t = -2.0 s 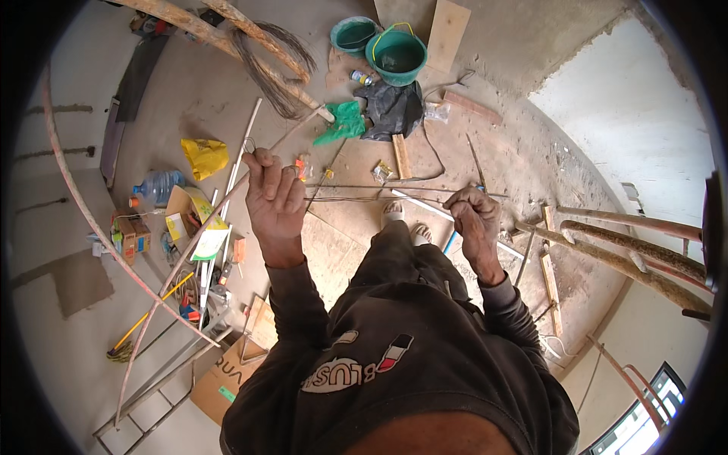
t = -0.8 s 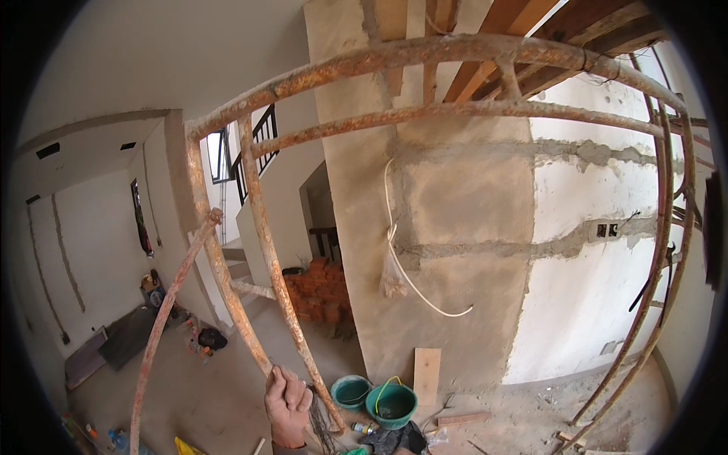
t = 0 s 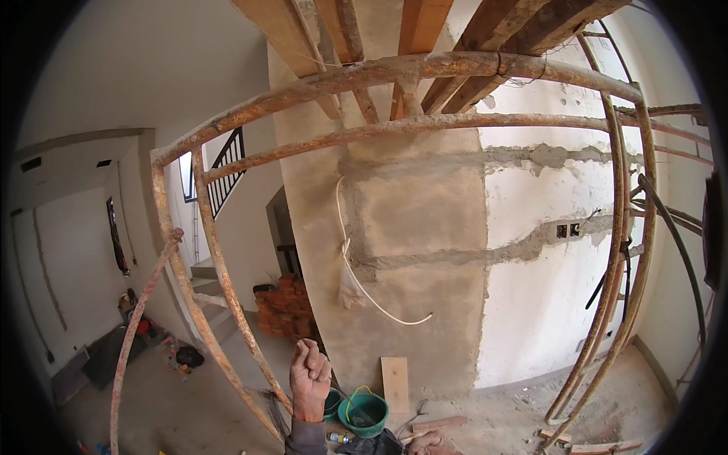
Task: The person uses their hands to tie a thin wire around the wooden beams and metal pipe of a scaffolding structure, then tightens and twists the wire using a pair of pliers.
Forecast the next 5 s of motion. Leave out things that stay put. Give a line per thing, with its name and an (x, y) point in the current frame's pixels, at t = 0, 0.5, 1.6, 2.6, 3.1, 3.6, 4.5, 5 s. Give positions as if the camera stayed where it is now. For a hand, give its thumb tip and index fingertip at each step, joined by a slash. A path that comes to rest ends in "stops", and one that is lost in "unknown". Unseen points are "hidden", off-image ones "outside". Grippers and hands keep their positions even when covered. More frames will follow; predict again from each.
thin tie wire: hidden hidden (482, 201) (383, 10) (379, 11) (447, 26) (452, 22) (456, 11)
left hand: (295, 343)/(309, 344) (334, 339)/(349, 344) (296, 239)/(307, 237) (377, 129)/(371, 92) (403, 72)/(390, 45) (405, 40)/(390, 1) (401, 48)/(401, 40) (396, 42)/(399, 32)
right hand: (406, 453)/(400, 454) (435, 429)/(427, 432) (532, 356)/(522, 354) (536, 92)/(520, 77) (527, 57)/(514, 47) (528, 62)/(511, 51) (523, 74)/(500, 58) (509, 37)/(486, 22)

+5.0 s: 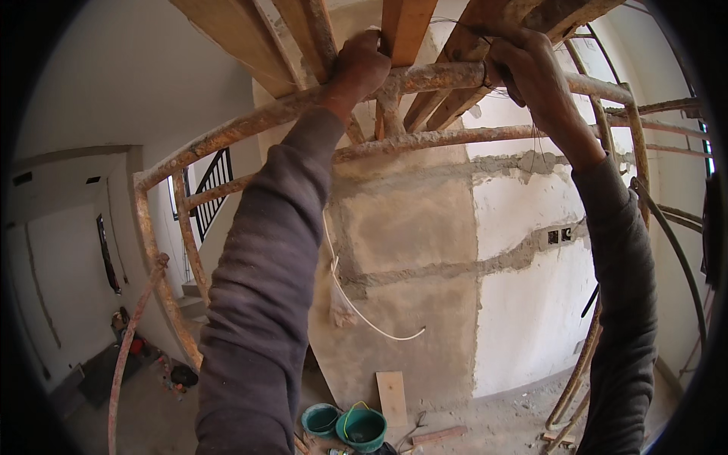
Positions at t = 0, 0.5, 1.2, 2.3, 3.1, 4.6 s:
thin tie wire: (444, 20) (444, 21) (439, 31) (439, 70) (436, 69) (440, 44)
left hand: (382, 55)/(385, 44) (384, 57)/(386, 46) (385, 58)/(386, 60) (385, 59)/(390, 66) (392, 63)/(386, 58) (412, 112)/(414, 109)
right hand: (500, 46)/(476, 31) (492, 47)/(469, 27) (451, 42)/(431, 27) (424, 109)/(410, 107) (407, 111)/(406, 115) (456, 75)/(455, 66)

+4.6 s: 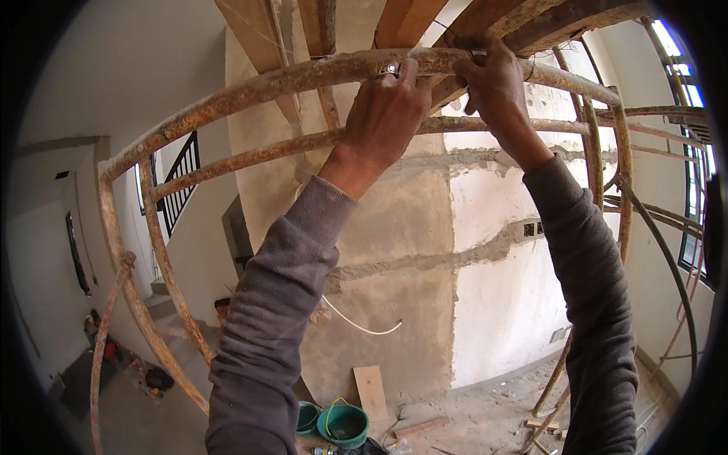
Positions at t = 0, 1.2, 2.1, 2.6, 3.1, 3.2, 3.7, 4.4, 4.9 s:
thin tie wire: (444, 27) (425, 60) (433, 60) (414, 69) (419, 61) (419, 61) (418, 60) (416, 68) (420, 54)
left hand: (407, 95)/(409, 92) (426, 65)/(422, 63) (434, 67)/(427, 66) (421, 72)/(421, 77) (422, 79)/(418, 83) (420, 79)/(417, 77) (419, 78)/(414, 84) (411, 66)/(413, 76) (430, 62)/(429, 73)
right hand: (457, 61)/(455, 52) (425, 75)/(416, 76) (458, 74)/(463, 88) (428, 66)/(418, 56) (433, 72)/(434, 68) (432, 67)/(428, 64) (441, 64)/(422, 59) (429, 101)/(430, 104) (406, 117)/(407, 91)

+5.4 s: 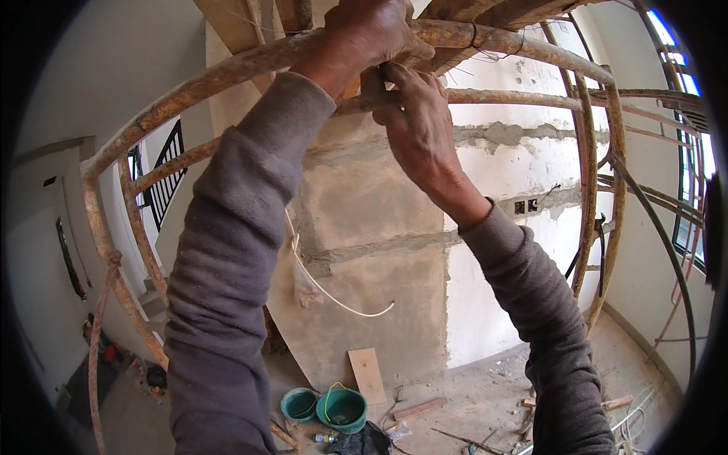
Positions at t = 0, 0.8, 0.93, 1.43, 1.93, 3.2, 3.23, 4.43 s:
thin tie wire: (409, 25) (392, 46) (391, 47) hidden hidden hidden hidden (394, 32)
black pincer pliers: (598, 237) (598, 237) (598, 237) (598, 237) (598, 237) (645, 190) (646, 190) (397, 126)
left hand: (425, 47)/(407, 34) (394, 49)/(404, 48) (395, 54)/(411, 52) (403, 55)/(407, 41) (396, 47)/(391, 44) (395, 50)/(415, 30) (398, 50)/(417, 30) (431, 154)/(426, 165)
right hand: (380, 100)/(379, 77) (427, 88)/(415, 67) (422, 85)/(419, 64) (463, 194)/(431, 140) (558, 289)/(543, 279) (630, 222)/(631, 206) (632, 222)/(632, 206) (492, 209)/(445, 183)

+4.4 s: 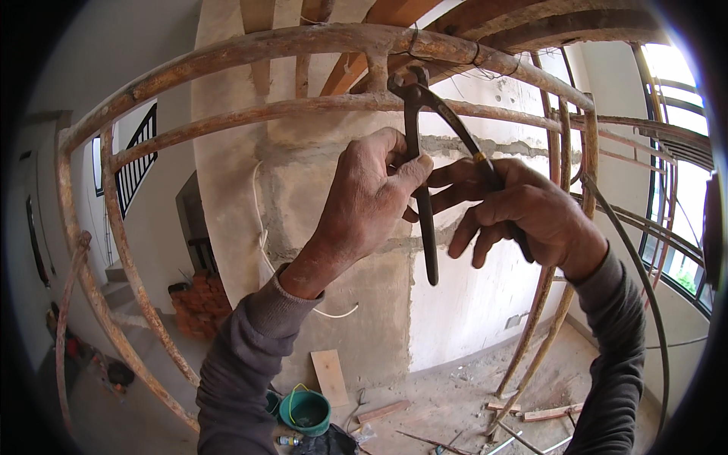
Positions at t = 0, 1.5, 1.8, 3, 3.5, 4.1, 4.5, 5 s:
black pincer pliers: (430, 125) (458, 78) (448, 77) (445, 100) (450, 101) (442, 104) (437, 96) (435, 98)
left hand: (434, 156)/(424, 167) (482, 151)/(468, 141) (476, 141)/(477, 141) (457, 134)/(464, 142) (458, 135)/(462, 142) (434, 111)/(448, 132) (463, 95)/(442, 121) (454, 117)/(437, 133)
right hand: (488, 211)/(443, 185) (522, 81)/(503, 67) (512, 91)/(496, 73) (487, 139)/(467, 120) (488, 149)/(458, 160) (455, 181)/(442, 169) (437, 184)/(429, 177) (431, 185)/(432, 189)

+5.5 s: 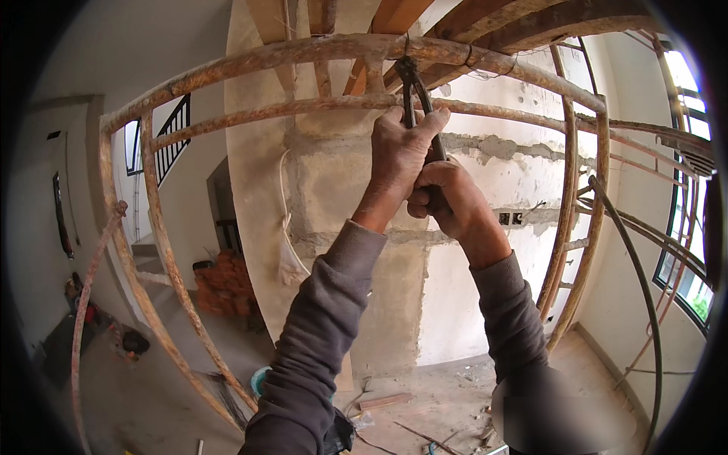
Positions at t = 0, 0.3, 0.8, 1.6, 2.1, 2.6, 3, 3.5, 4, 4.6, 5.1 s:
black pincer pliers: (416, 98) (417, 101) (416, 101) (417, 100) (420, 99) (418, 98) (422, 97) (426, 101) (425, 101) (432, 96) (427, 94)
left hand: (446, 112)/(430, 122) (430, 112)/(429, 126) (411, 86)/(449, 110) (443, 103)/(453, 122) (446, 109)/(452, 124) (445, 112)/(453, 131) (443, 100)/(452, 123) (429, 111)/(457, 126) (420, 117)/(456, 123) (442, 114)/(461, 120) (451, 105)/(462, 122)
right hand: (420, 175)/(419, 173) (431, 168)/(409, 159) (437, 161)/(410, 145) (432, 171)/(436, 167) (439, 167)/(453, 151) (443, 169)/(453, 149) (450, 172)/(442, 154) (458, 170)/(427, 157) (462, 158)/(425, 161) (455, 156)/(467, 142) (448, 161)/(462, 141)

